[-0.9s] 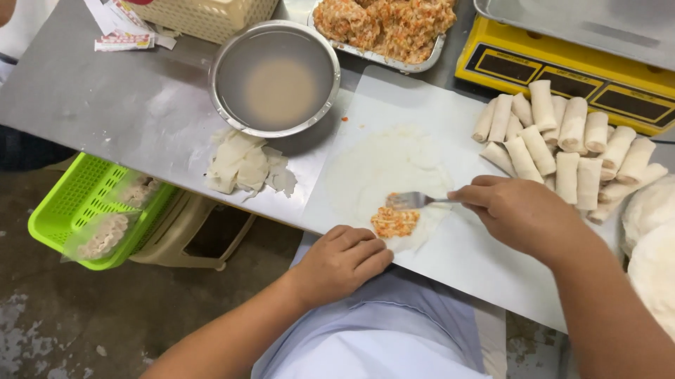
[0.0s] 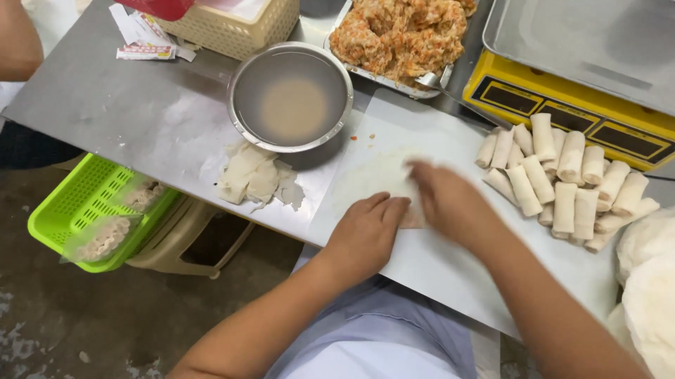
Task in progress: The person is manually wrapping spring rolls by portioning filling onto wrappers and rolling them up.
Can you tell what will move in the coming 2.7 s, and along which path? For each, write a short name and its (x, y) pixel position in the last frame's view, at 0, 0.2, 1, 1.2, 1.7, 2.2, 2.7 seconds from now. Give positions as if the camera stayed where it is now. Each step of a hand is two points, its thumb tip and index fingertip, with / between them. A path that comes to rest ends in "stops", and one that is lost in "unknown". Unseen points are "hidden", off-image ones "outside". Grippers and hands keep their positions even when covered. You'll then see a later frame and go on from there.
spring roll wrapper with filling: (388, 192) (393, 199) (397, 185) (392, 189) (421, 189) (416, 214) (411, 215)
left hand: (395, 219)/(405, 203) (395, 243)/(405, 232) (377, 200)/(373, 200) (378, 218)/(369, 224) (394, 220)/(402, 212) (392, 249)/(404, 247) (391, 249)/(402, 244)
right hand: (424, 180)/(414, 166) (407, 250)/(402, 224) (417, 194)/(412, 184) (398, 222)/(390, 196) (440, 243)/(428, 212) (430, 270)/(416, 248) (412, 258)/(409, 249)

